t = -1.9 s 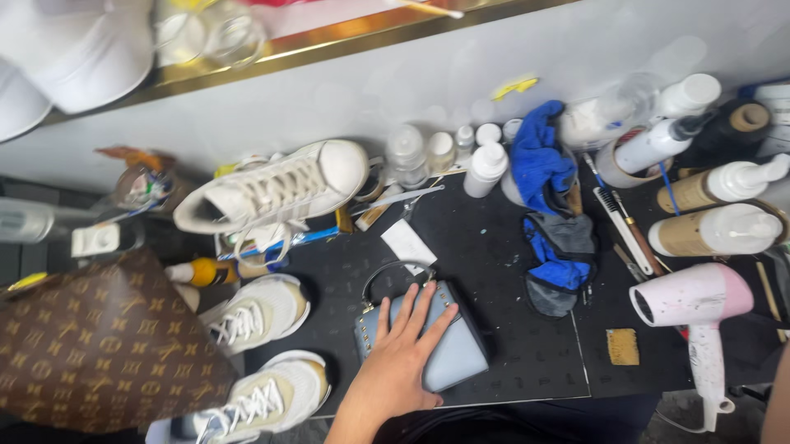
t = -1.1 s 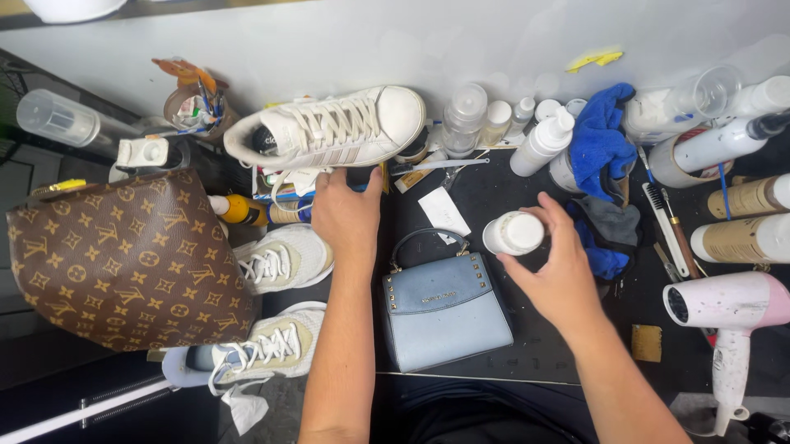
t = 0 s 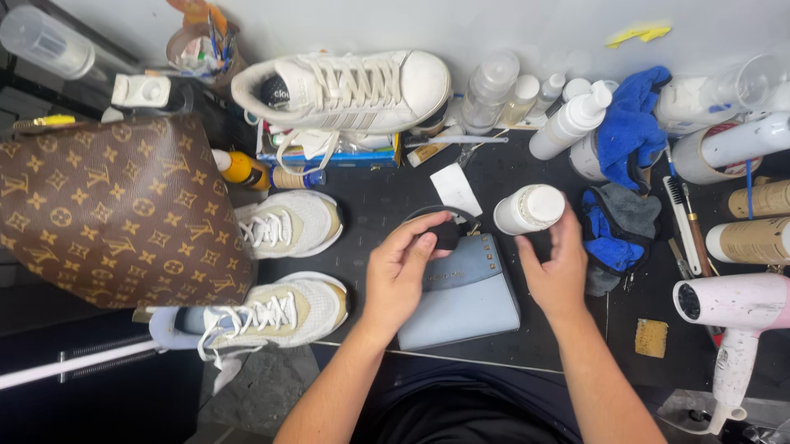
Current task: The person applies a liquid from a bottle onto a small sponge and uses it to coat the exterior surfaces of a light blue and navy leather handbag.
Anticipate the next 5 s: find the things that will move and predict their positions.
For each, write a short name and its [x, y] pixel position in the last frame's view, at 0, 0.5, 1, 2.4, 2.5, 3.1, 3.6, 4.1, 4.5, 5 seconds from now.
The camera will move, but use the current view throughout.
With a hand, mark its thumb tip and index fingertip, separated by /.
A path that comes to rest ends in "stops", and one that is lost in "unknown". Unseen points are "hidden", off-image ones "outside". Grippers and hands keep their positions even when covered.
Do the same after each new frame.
light blue and navy handbag: [459, 294] [459, 294] [455, 285] [456, 271] stops
white plastic bottle: [527, 211] [527, 205] [527, 205] [539, 203] [538, 201] [547, 205] [547, 208] [563, 198] [582, 204] [566, 199]
white bottle cap: [543, 205] [539, 201] [539, 201] [547, 199] [545, 197] [553, 204] [558, 204] [571, 193] [588, 199] [571, 194]
small black sponge: [444, 233] [513, 285] [525, 285] [552, 254] [552, 254] hidden hidden hidden hidden hidden
left hand: [438, 240]/[446, 217] [495, 277]/[502, 266] [463, 288]/[448, 230] [546, 222]/[562, 163] [543, 222]/[565, 164] [585, 226]/[566, 185] [573, 221]/[597, 181] [590, 209]/[596, 162] [601, 215]/[597, 174] [600, 201]/[575, 164]
right hand: [522, 240]/[556, 202] [508, 295]/[520, 272] [522, 294]/[530, 280] [551, 276]/[575, 253] [559, 270]/[579, 244] [533, 225]/[573, 167] [520, 224]/[558, 180] [517, 205]/[558, 173] [532, 201]/[555, 178] [528, 210]/[575, 180]

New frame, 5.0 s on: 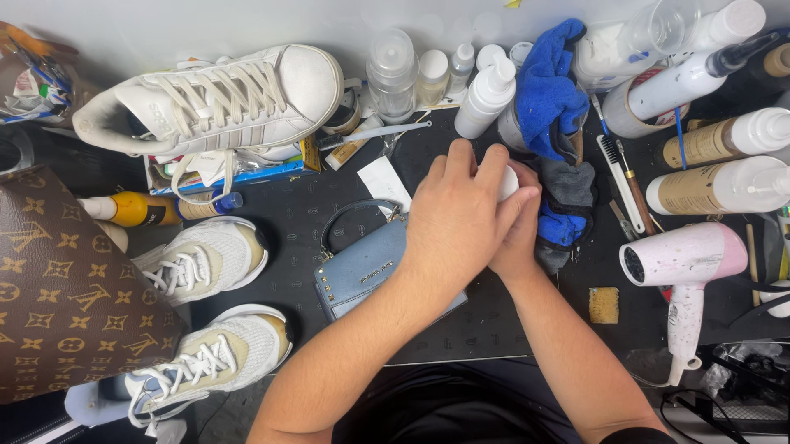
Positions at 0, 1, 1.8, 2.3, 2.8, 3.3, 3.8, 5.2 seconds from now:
white plastic bottle: [504, 187] [491, 202] [515, 183] [510, 177] [507, 175] [499, 169] [505, 168] [494, 157]
white bottle cap: [507, 183] [439, 213] [437, 215] [434, 211] [434, 211] [431, 211] [430, 209] [434, 182]
left hand: [530, 196]/[498, 157] [452, 239]/[441, 186] [451, 240]/[435, 192] [447, 235]/[430, 191] [446, 234]/[428, 190] [445, 233]/[427, 189] [445, 231]/[424, 187] [436, 209]/[434, 165]
right hand: [468, 204]/[510, 166] [460, 216]/[514, 183] [484, 193]/[498, 181] [494, 188]/[473, 183] [483, 190]/[462, 189] [467, 194]/[452, 191] [483, 185]/[462, 185] [457, 183]/[515, 133]

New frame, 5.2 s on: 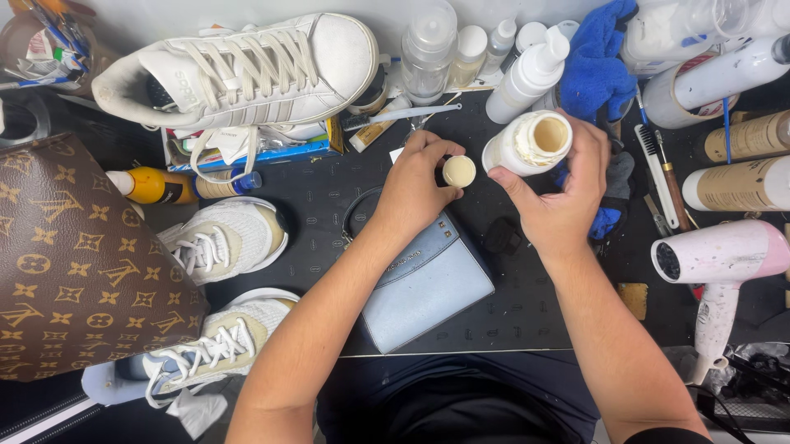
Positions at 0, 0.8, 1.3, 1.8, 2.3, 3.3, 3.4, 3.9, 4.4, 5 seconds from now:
light blue and navy handbag: [422, 281] [421, 274] [439, 302] [440, 308] [428, 310] [416, 294] [410, 291] [409, 290] [415, 287] [419, 287]
white plastic bottle: [527, 144] [452, 108] stops
small black sponge: [501, 236] [501, 236] [501, 236] [501, 236] [501, 236] [501, 236] [501, 236] [533, 209] [475, 160] [476, 163]
left hand: [462, 197]/[462, 152] [424, 288]/[394, 219] [427, 293]/[391, 246] [394, 283]/[383, 254] [391, 272]/[402, 264] [403, 255]/[413, 243] [393, 245]/[403, 234] [387, 248]/[396, 227] [398, 250]/[393, 217] [402, 243]/[403, 220]
right hand: [489, 169]/[555, 118] [433, 136]/[474, 65] [467, 223]/[484, 177] [470, 285]/[477, 277] [475, 287]/[482, 285] [515, 275]/[545, 249] [502, 274]/[538, 246] [511, 242]/[525, 215] [461, 185]/[452, 168] [461, 188]/[451, 172]

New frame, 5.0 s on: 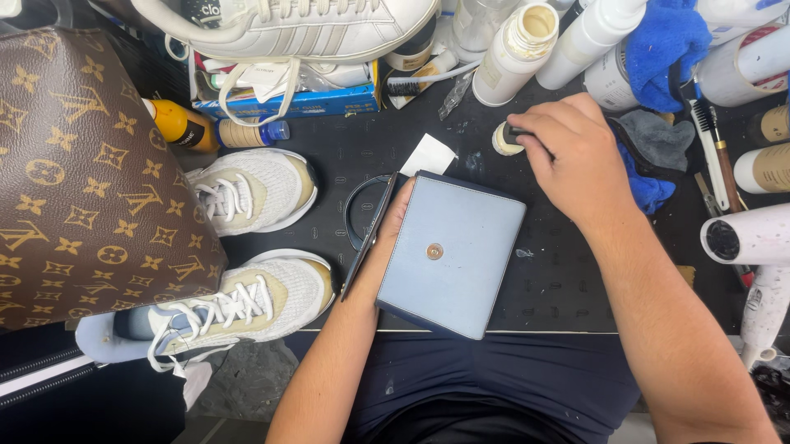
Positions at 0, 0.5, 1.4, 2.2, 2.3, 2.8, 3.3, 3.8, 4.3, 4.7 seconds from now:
small black sponge: [517, 133] [499, 225] [459, 246] [444, 304] [469, 312] [495, 222] [513, 133] [512, 131] [467, 212] [449, 215]
left hand: [438, 207]/[440, 184] [437, 207]/[445, 192] [436, 211]/[450, 202] [434, 209]/[447, 204] [435, 209]/[445, 205] [434, 205]/[445, 199] [438, 205]/[451, 204] [433, 194]/[445, 195] [437, 200]/[450, 192] [438, 204]/[449, 190]
right hand: [523, 139]/[517, 119] [515, 231]/[513, 206] [477, 258]/[476, 232] [475, 313]/[458, 292] [487, 321]/[468, 298] [507, 235]/[507, 214] [517, 138]/[524, 120] [513, 137]/[521, 120] [475, 221]/[475, 195] [463, 225]/[462, 202]

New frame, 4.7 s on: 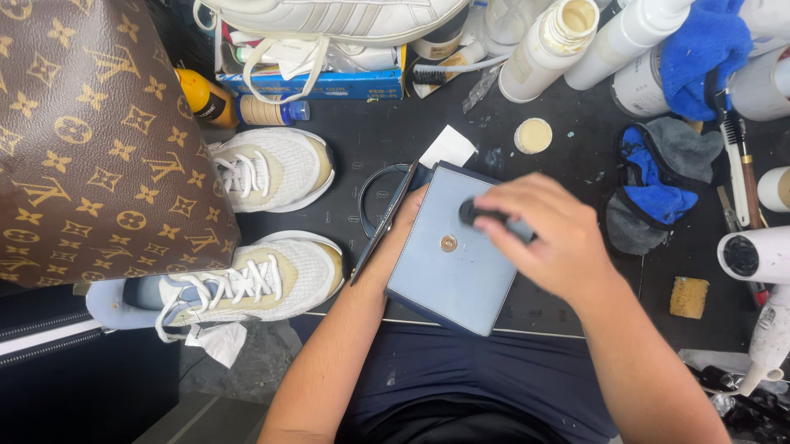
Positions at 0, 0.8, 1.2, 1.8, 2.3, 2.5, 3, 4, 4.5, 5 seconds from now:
small black sponge: [474, 212] [449, 209] [445, 201] [451, 200] [500, 217] [468, 257] [523, 165] [544, 127] [463, 237] [413, 239]
right hand: [486, 223]/[489, 199] [459, 210]/[458, 181] [448, 205]/[445, 178] [461, 211]/[458, 183] [500, 234]/[511, 212] [473, 270]/[481, 250] [517, 178]/[534, 162] [542, 131]/[550, 109] [477, 239]/[481, 211] [440, 259]/[407, 244]

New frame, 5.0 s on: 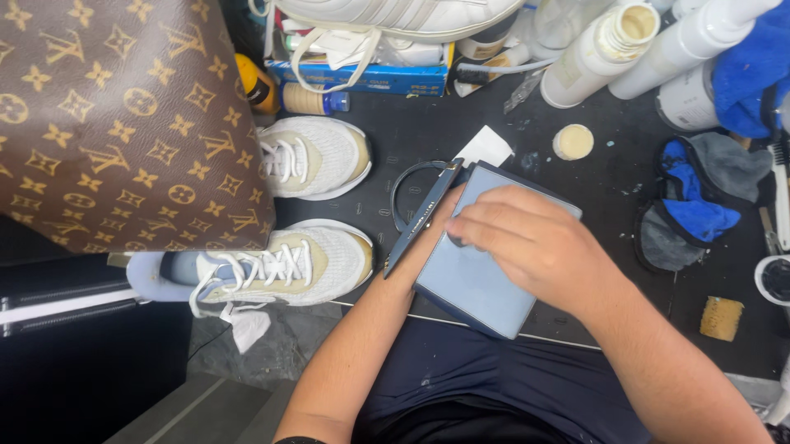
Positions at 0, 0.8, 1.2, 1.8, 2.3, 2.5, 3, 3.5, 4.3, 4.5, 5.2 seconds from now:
small black sponge: [456, 236] hidden hidden [592, 137] [587, 142] [589, 143] [529, 245] [537, 259] [549, 279] [552, 284] [501, 311]
right hand: [481, 257]/[450, 240] [455, 308]/[427, 288] [466, 308]/[438, 287] [599, 141]/[605, 123] [589, 142]/[592, 127] [591, 146]/[593, 129] [542, 259]/[546, 237] [516, 311]/[489, 294] [542, 325]/[526, 312] [559, 303]/[555, 288] [505, 319]/[514, 307]

